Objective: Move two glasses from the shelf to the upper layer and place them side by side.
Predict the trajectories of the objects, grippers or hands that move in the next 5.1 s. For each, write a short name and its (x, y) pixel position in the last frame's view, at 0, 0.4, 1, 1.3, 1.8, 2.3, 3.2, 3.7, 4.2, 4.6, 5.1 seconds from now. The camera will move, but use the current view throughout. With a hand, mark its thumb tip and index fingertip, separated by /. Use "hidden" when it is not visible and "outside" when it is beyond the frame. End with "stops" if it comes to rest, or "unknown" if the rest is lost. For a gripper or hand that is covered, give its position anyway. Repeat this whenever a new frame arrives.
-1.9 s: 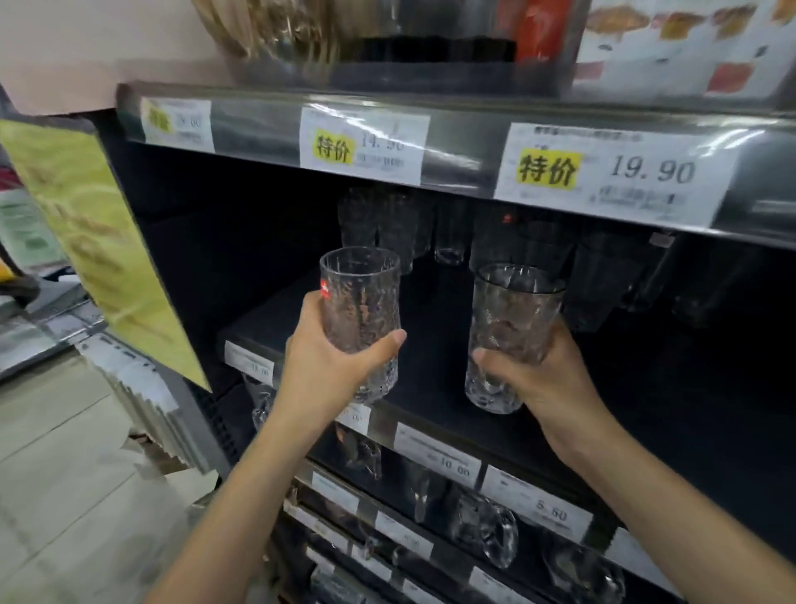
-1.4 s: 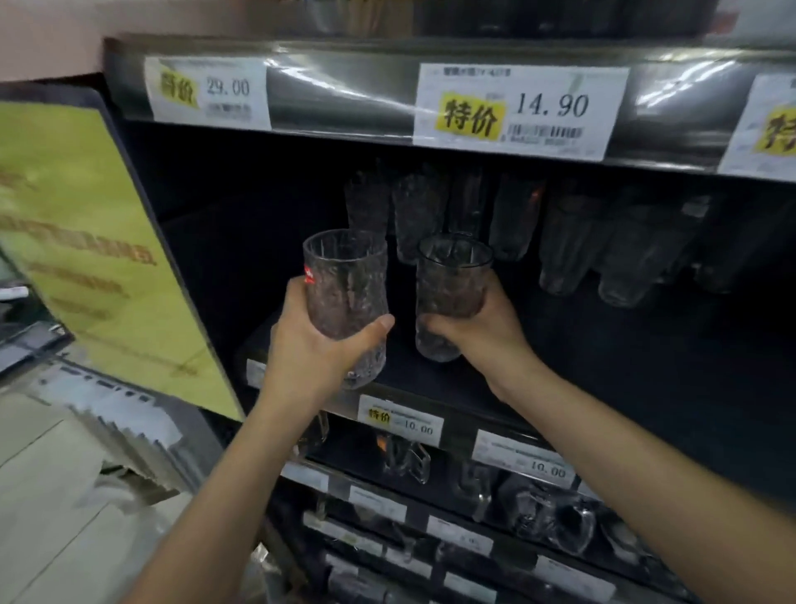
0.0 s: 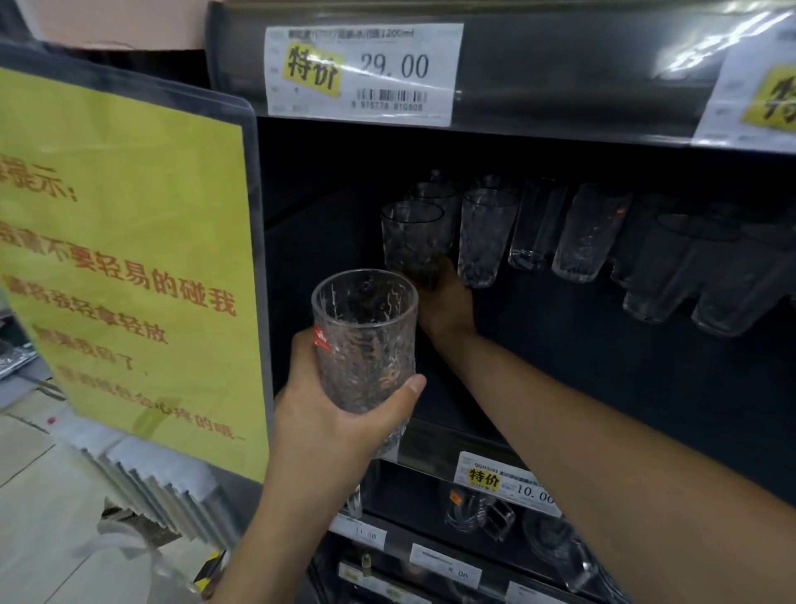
textured glass with red sticker: (366, 349) (367, 343) (370, 340) (432, 343) (590, 316) (601, 281) (602, 259) (602, 255) (600, 252) (602, 251) (609, 247)
left hand: (428, 382)/(364, 331) (425, 380)/(364, 331) (427, 377)/(367, 327) (484, 367)/(427, 312) (629, 334)/(571, 287) (631, 298)/(579, 263) (626, 270)/(583, 246) (625, 268)/(582, 246) (624, 267)/(578, 248) (627, 270)/(581, 252) (593, 318)/(589, 313)
right hand: (397, 273)/(423, 254) (405, 274)/(422, 263) (402, 277)/(417, 268) (488, 301)/(485, 296) (684, 406)/(668, 368) (669, 412)/(659, 368) (676, 413)/(654, 368) (674, 413)/(655, 367) (674, 413)/(654, 368) (674, 413)/(656, 369) (691, 397)/(684, 375)

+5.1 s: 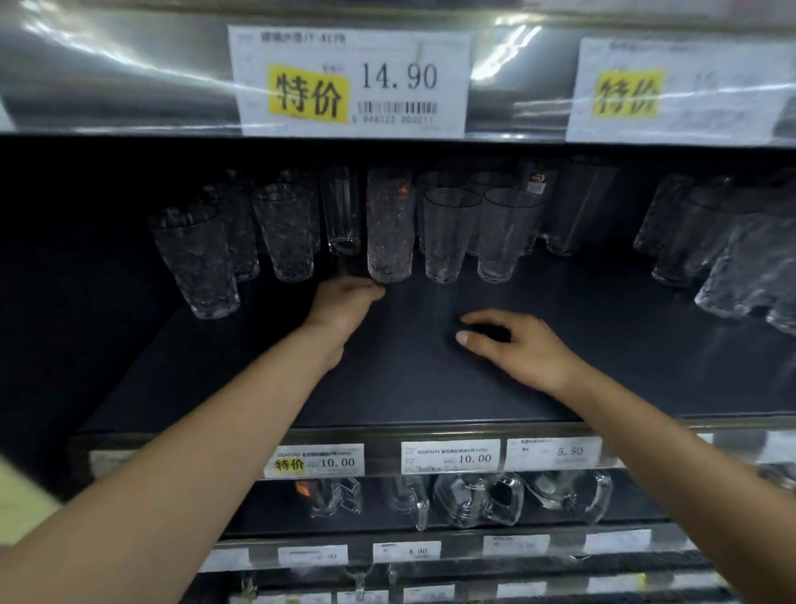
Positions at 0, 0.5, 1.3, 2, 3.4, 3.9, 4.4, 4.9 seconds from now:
diamond-pattern tumbler: hidden (748, 263) (748, 263) (743, 262) (490, 324) (392, 309) (356, 276) (379, 269)
dimpled tapered tumbler: hidden outside outside outside (651, 330) (551, 314) (495, 285) (484, 271)
left hand: (385, 290)/(383, 286) (535, 335)/(548, 331) outside/(750, 266) outside/(753, 256) (534, 349)/(518, 320) (430, 338)/(388, 296) (387, 298)/(352, 261) (405, 294)/(373, 265)
right hand: (457, 339)/(458, 321) (753, 376)/(730, 348) outside outside (617, 359)/(635, 311) (516, 340)/(545, 301) (461, 308)/(496, 278) (450, 289)/(484, 268)

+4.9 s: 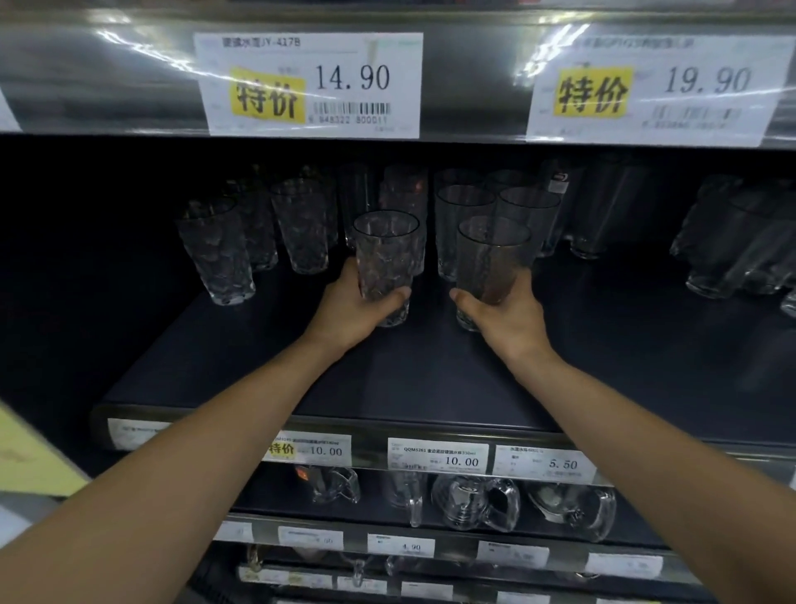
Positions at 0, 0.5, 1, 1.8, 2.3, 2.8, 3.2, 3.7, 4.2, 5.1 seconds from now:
diamond-pattern tumbler: (386, 265) (395, 265) (332, 262) (277, 250) stops
dimpled tapered tumbler: (489, 271) (484, 268) (481, 262) (475, 260) stops
left hand: (407, 291)/(380, 261) (414, 291)/(386, 263) (358, 282)/(325, 266) (309, 285)/(264, 265) (310, 278)/(273, 269) (308, 278)/(275, 271) (308, 277)/(278, 271) (310, 276)/(280, 271) (307, 276)/(279, 276) (306, 283)/(279, 285)

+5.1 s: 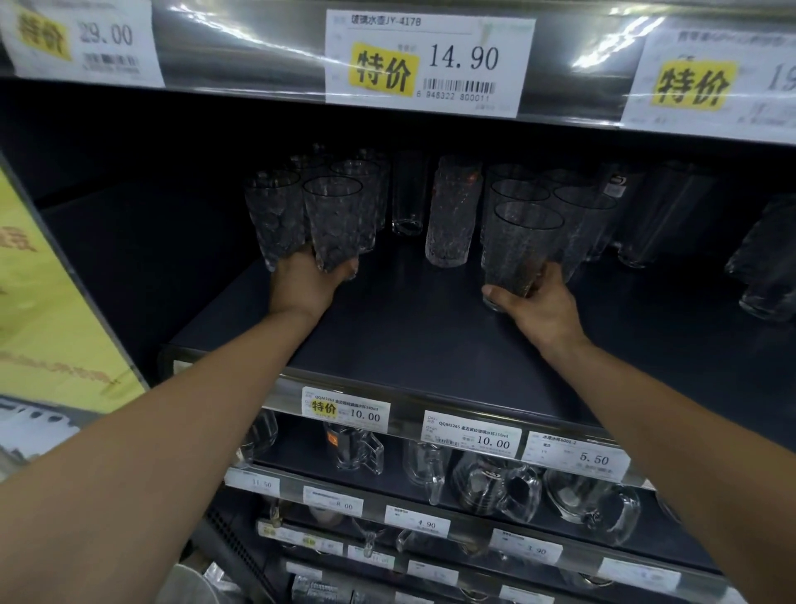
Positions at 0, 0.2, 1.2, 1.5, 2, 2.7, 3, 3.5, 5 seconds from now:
clear octagonal glass: hidden hidden outside outside outside outside outside outside (421, 308)
clear octagonal glass: hidden hidden outside outside outside outside outside outside (530, 323)
left hand: (356, 259)/(329, 260) (341, 260)/(326, 268) outside outside outside outside outside outside (457, 340)/(419, 292)
right hand: (484, 285)/(522, 261) (486, 296)/(524, 271) outside outside outside outside outside outside (482, 342)/(515, 305)

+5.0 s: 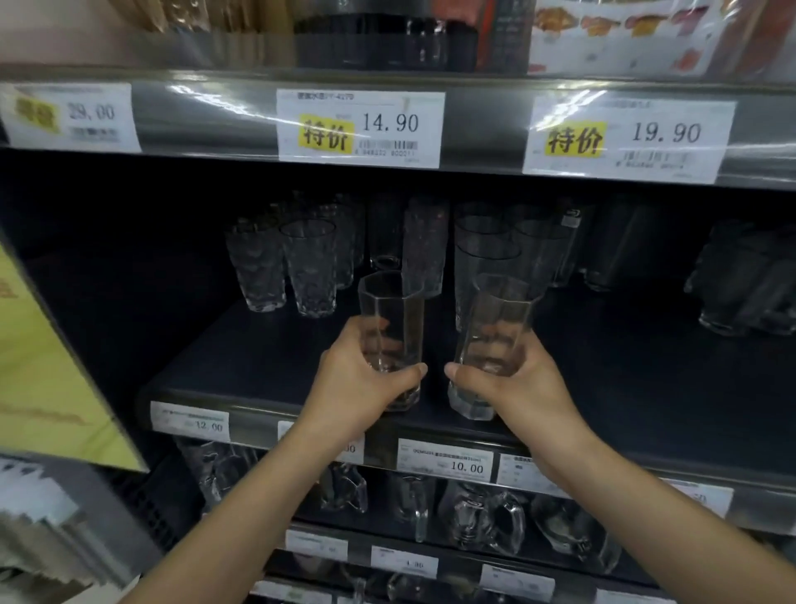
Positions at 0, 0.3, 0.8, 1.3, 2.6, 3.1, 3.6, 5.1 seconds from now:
clear octagonal glass: (392, 338) (379, 318) (361, 309) (321, 315) (312, 310) (311, 310) (312, 310) (362, 266)
clear octagonal glass: (490, 346) (441, 338) (425, 324) (387, 279) (380, 242) (379, 241) (377, 240) hidden
left hand: (426, 366)/(389, 322) (405, 344)/(376, 305) (384, 332)/(355, 302) (345, 348)/(324, 313) (336, 343)/(315, 309) (336, 345)/(315, 311) (336, 344)/(316, 312) (383, 287)/(350, 296)
right hand: (447, 367)/(477, 330) (407, 368)/(432, 328) (395, 351)/(421, 321) (364, 303)/(394, 293) (373, 268)/(389, 276) (371, 269)/(388, 277) (377, 275)/(389, 280) (393, 352)/(394, 331)

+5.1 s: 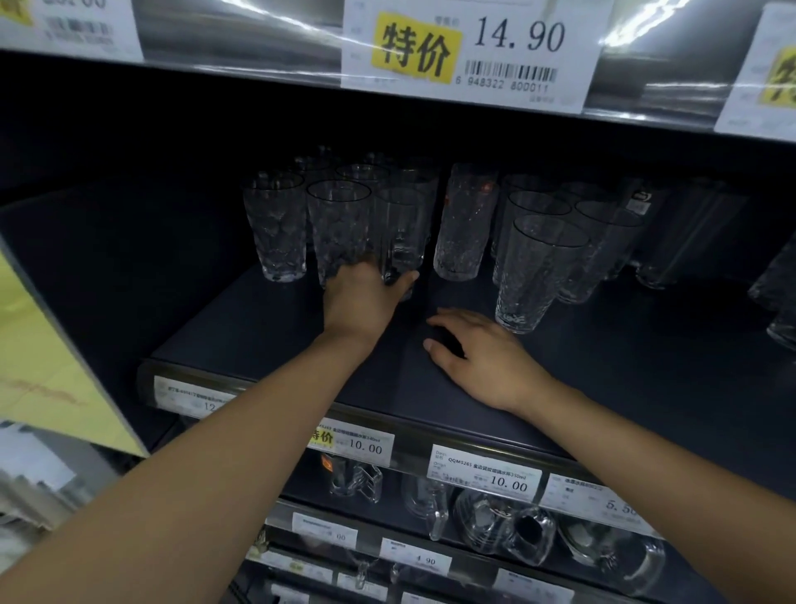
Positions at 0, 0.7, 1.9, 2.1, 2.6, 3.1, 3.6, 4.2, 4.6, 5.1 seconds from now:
left hand: (419, 266)/(379, 272) (418, 263)/(379, 265) (561, 371)/(580, 373) (743, 404)/(784, 410) outside outside outside outside outside outside
right hand: (426, 342)/(427, 316) (426, 342)/(428, 317) (750, 386)/(736, 384) outside outside outside outside outside outside outside

